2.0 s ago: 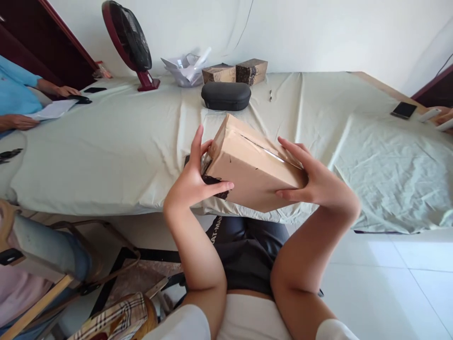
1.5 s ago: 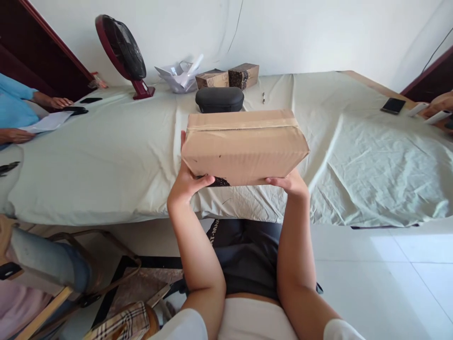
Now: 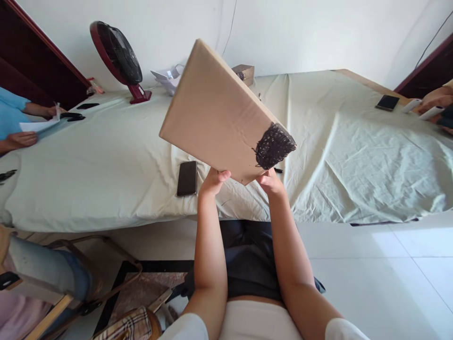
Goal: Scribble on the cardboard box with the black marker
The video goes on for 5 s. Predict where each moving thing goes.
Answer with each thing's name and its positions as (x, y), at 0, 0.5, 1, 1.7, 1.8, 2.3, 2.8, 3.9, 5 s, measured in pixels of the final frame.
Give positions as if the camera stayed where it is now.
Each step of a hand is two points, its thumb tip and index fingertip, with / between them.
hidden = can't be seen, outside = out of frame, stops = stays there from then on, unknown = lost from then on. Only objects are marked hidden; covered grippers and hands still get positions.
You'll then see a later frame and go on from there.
large cardboard box with black scribbles: (225, 115) (246, 152) (251, 153) (251, 163) (249, 163) (247, 165) (242, 167) (234, 164) (242, 162)
black marker: (278, 171) hidden hidden hidden hidden hidden hidden (270, 168) (315, 198)
left hand: (231, 172)/(237, 150) (223, 185)/(214, 158) (229, 185)/(210, 146) (220, 153)/(220, 131) (226, 155)/(223, 129) (224, 162)/(218, 126) (225, 177)/(207, 135) (220, 170)/(203, 136) (255, 181)/(221, 128)
right hand: (254, 179)/(244, 147) (282, 182)/(282, 142) (282, 180)/(285, 143) (264, 184)/(280, 127) (261, 185)/(274, 129) (259, 183)/(270, 131) (277, 160)/(284, 132) (264, 170)/(271, 155) (273, 174)/(270, 171)

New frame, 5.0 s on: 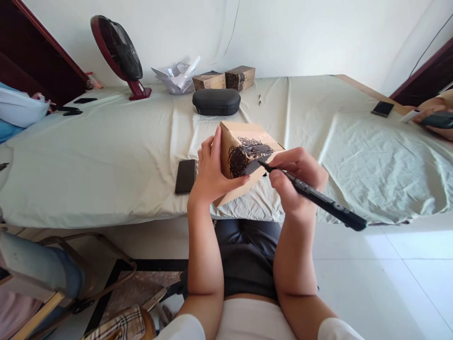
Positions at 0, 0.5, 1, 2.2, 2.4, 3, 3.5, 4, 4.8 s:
large cardboard box with black scribbles: (242, 161) (243, 158) (245, 159) (240, 155) (241, 154) (224, 152) stops
black marker: (313, 195) (310, 191) (309, 177) (277, 189) (265, 193) (291, 159) (278, 165) (288, 151) (245, 171)
black marker cap: hidden hidden hidden hidden hidden (263, 169) (264, 168) (267, 149) (224, 153)
left hand: (254, 180)/(222, 126) (265, 183)/(246, 128) (254, 184)/(239, 127) (240, 170)/(207, 125) (241, 169)/(209, 127) (218, 161)/(194, 135) (212, 165)/(178, 132) (198, 151)/(193, 141) (213, 147)/(217, 146)
right hand: (272, 172)/(270, 169) (269, 167)/(268, 170) (275, 162)/(273, 168) (252, 168)/(251, 173) (233, 177)/(233, 179) (295, 158)/(290, 139) (265, 171)/(268, 168) (265, 156)/(265, 150) (230, 185)/(231, 193)

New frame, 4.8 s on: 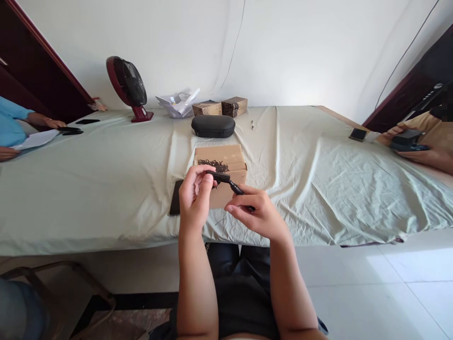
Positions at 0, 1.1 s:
left hand: (211, 172)/(214, 171) (224, 178)/(226, 171)

